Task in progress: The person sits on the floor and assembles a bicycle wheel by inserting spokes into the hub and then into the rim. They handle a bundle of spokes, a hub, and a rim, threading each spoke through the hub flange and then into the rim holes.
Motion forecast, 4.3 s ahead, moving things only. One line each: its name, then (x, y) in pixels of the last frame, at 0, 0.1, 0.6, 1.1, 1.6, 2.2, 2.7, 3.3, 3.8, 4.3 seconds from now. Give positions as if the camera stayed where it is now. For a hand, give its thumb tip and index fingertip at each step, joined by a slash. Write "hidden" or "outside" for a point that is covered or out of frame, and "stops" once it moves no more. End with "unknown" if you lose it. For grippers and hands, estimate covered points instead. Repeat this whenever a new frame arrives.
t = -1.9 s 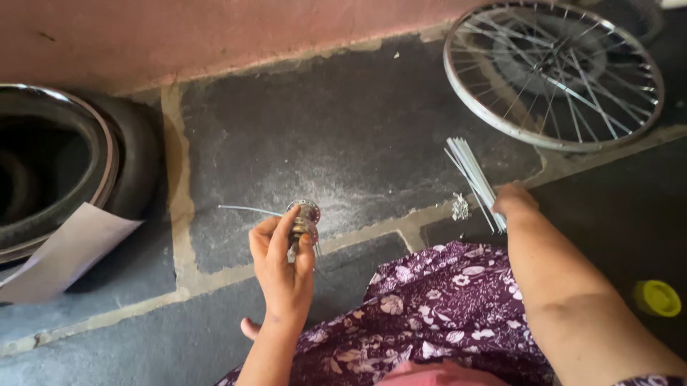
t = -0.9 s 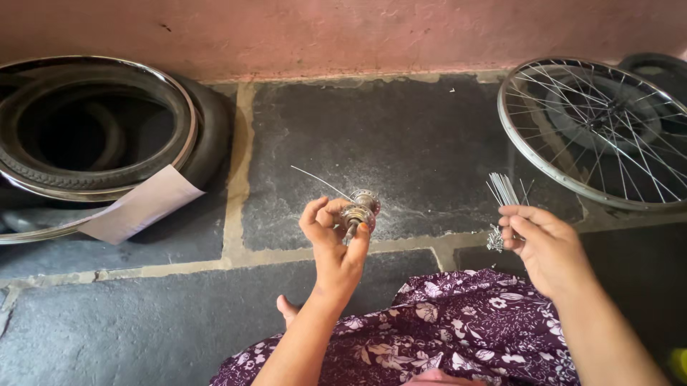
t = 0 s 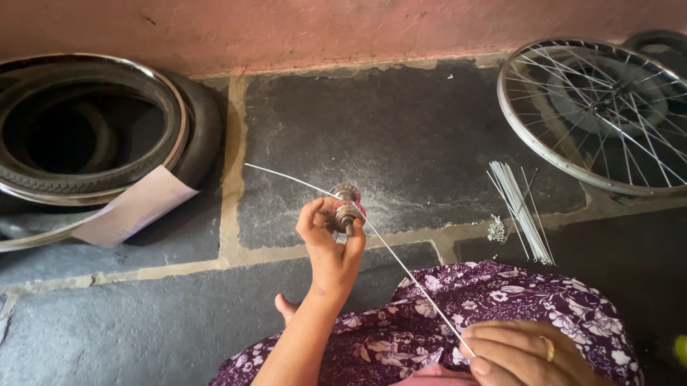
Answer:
metal bicycle hub: (346, 206) (348, 207) (349, 209) (356, 214) (349, 220) (346, 211) (345, 211) (344, 212) (354, 217) (351, 215)
silver spoke: (294, 179) (294, 179) (293, 180) (301, 179) (300, 182) (290, 176) (309, 179) (309, 181) (307, 176) (305, 175)
silver spoke: (415, 282) (416, 283) (412, 280) (345, 173) hidden hidden hidden hidden hidden hidden
silver spoke: hidden hidden hidden hidden hidden (504, 226) (434, 198) (417, 241) (416, 271) (409, 274)
left hand: (357, 224)/(319, 202) (358, 223)/(320, 202) (361, 223)/(326, 203) (367, 229)/(336, 208) (361, 240)/(322, 210) (357, 232)/(320, 199) (349, 234)/(328, 202) (347, 234)/(324, 196) (360, 234)/(350, 208) (356, 234)/(347, 206)
right hand: (476, 375)/(477, 355) (470, 373)/(473, 353) (447, 363)/(454, 342) (480, 185)/(471, 169) (500, 223)/(506, 227) (492, 189)/(488, 186) (474, 291)/(476, 262) (464, 334)/(466, 307) (477, 345)/(471, 330) (460, 339)/(460, 333)

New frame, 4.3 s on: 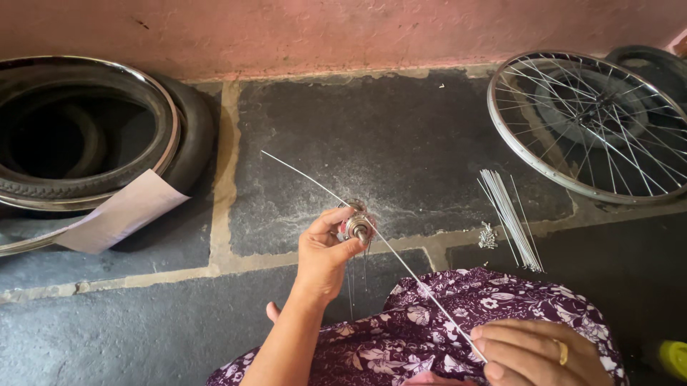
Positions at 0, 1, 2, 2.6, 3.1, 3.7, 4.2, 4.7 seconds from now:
metal bicycle hub: (356, 221) (353, 221) (367, 226) (377, 230) (389, 236) (396, 240) (404, 244) (399, 234)
silver spoke: (307, 177) (294, 183) (334, 181) (347, 172) (356, 157) (379, 176) (397, 184) (430, 183)
silver spoke: (424, 287) (397, 295) hidden hidden hidden hidden hidden hidden
left hand: (363, 243)/(353, 212) (361, 246)/(317, 187) (373, 250)/(324, 190) (381, 259)/(339, 197) (395, 272)/(377, 220) (396, 273)/(367, 212) (402, 269)/(391, 230) (392, 261)/(395, 246)
right hand: (484, 363)/(485, 356) (424, 371)/(437, 360) (416, 231)/(412, 207) (400, 252)/(396, 236) (413, 253)/(416, 241) (419, 216)/(408, 205) (413, 235)/(390, 225) (410, 233)/(401, 214)

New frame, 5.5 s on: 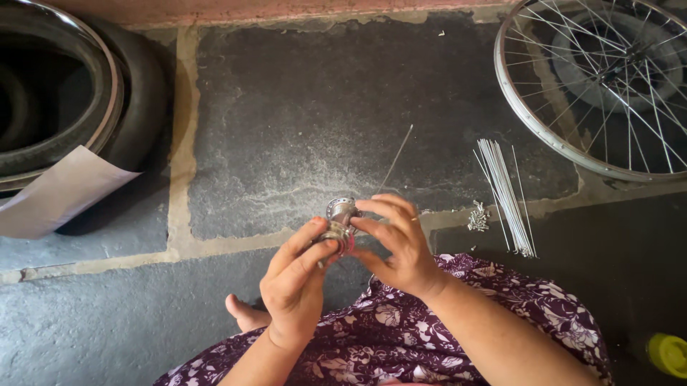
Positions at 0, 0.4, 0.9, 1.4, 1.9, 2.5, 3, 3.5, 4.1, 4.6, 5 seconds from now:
metal bicycle hub: (339, 224) (321, 218) (286, 205) (292, 201) (301, 204) (294, 198) (285, 196) (286, 198) (288, 203) (296, 200) (298, 203)
silver spoke: hidden hidden hidden hidden hidden (454, 220) (362, 287) (349, 289) (329, 306) hidden hidden
left hand: (330, 257)/(331, 243) (303, 252)/(307, 241) (281, 231)/(280, 228) (289, 224)/(288, 219) (293, 222)/(292, 212) (291, 216)/(287, 209) (286, 214)/(283, 207) (292, 216)/(289, 210) (299, 223)/(294, 217) stops
right hand: (355, 247)/(356, 221) (354, 234)/(362, 197) (454, 181)/(458, 168) (491, 214)/(494, 204) (490, 209)/(498, 199) (477, 253)/(464, 238) (403, 380)/(410, 365) (386, 385)/(396, 368) (328, 348)/(335, 336) (474, 169)/(479, 152) (497, 211)/(510, 197)

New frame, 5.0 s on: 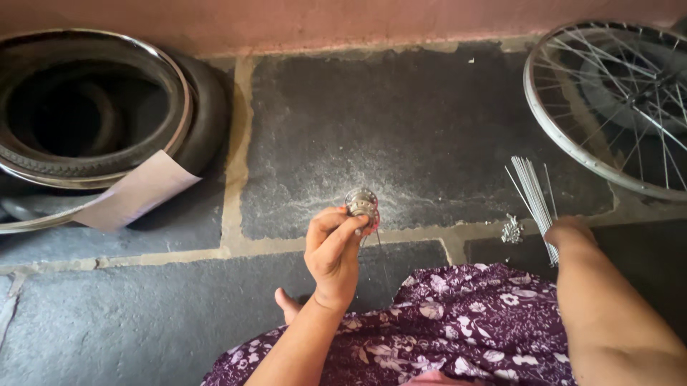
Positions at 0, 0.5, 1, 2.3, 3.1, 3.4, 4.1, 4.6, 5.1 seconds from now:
metal bicycle hub: (362, 208) (360, 207) (365, 209) (371, 215) (384, 231) (392, 221) (443, 182) (430, 191) (402, 211)
silver spoke: hidden hidden (497, 137) (393, 210) hidden hidden hidden hidden hidden
left hand: (365, 228)/(361, 218) (362, 226)/(359, 218) (374, 233)/(372, 224) (364, 230)/(361, 219) (381, 237)/(374, 224) (377, 228)/(371, 203) (396, 239)/(374, 199) (397, 242)/(373, 203) (402, 245)/(387, 209)
right hand: (542, 231)/(556, 218) (556, 218)/(561, 217) (513, 197)/(500, 184) (431, 219)/(422, 209) (396, 238)/(388, 224) (399, 235)/(391, 235) (432, 206)/(428, 210) (423, 212)/(424, 205) (404, 231)/(401, 219)

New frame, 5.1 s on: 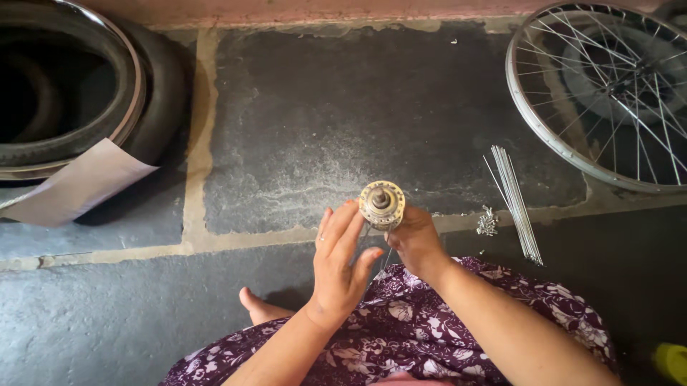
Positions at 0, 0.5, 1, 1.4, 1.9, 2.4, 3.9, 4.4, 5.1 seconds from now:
metal bicycle hub: (381, 205) (391, 207) (394, 216) (392, 213) (394, 212) (369, 218) (315, 194) (314, 199) (324, 202)
silver spoke: hidden hidden hidden hidden hidden hidden hidden (332, 223) (376, 221)
left hand: (379, 248)/(362, 208) (384, 248)/(368, 207) (386, 252)/(371, 212) (386, 251)/(371, 209) (387, 254)/(373, 212) (375, 248)/(349, 185) (321, 207)/(297, 171) (321, 213)/(296, 177) (327, 215)/(309, 181)
right hand: (383, 227)/(380, 214) (387, 221)/(387, 210) (387, 219)/(388, 213) (386, 217)/(386, 213) (384, 220)/(382, 211) (375, 242)/(371, 235) (498, 185)/(499, 173) (332, 224)/(340, 218) (376, 226)/(378, 220)

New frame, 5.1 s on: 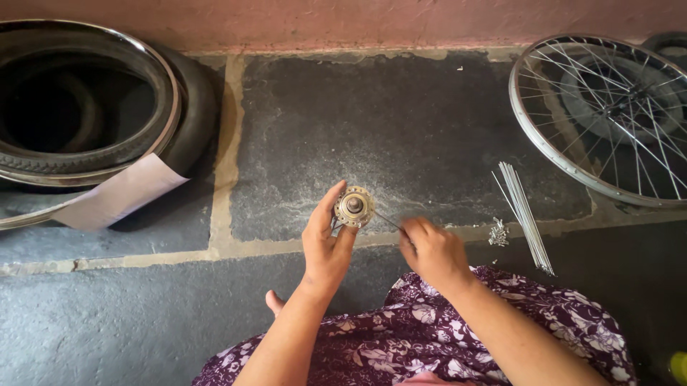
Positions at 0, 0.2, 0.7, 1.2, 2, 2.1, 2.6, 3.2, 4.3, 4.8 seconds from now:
silver spoke: (401, 228) (411, 239) (398, 237) (367, 183) (379, 217) (376, 216) (541, 205) (516, 164) (397, 162) hidden
left hand: (355, 220)/(339, 185) (351, 222)/(337, 185) (349, 225)/(337, 186) (355, 224)/(345, 186) (360, 221)/(358, 192) (360, 222)/(358, 191) (358, 221)/(363, 189) (358, 223)/(362, 193) (358, 223)/(348, 182) (354, 222)/(341, 180)
right hand: (401, 234)/(404, 228) (405, 241)/(408, 238) (404, 245)/(405, 241) (380, 250)/(383, 231) (384, 223)/(375, 207) (377, 220)/(374, 209) (456, 206)/(464, 203) (411, 199)/(416, 197) (380, 209)/(382, 199) (470, 196)/(455, 167)

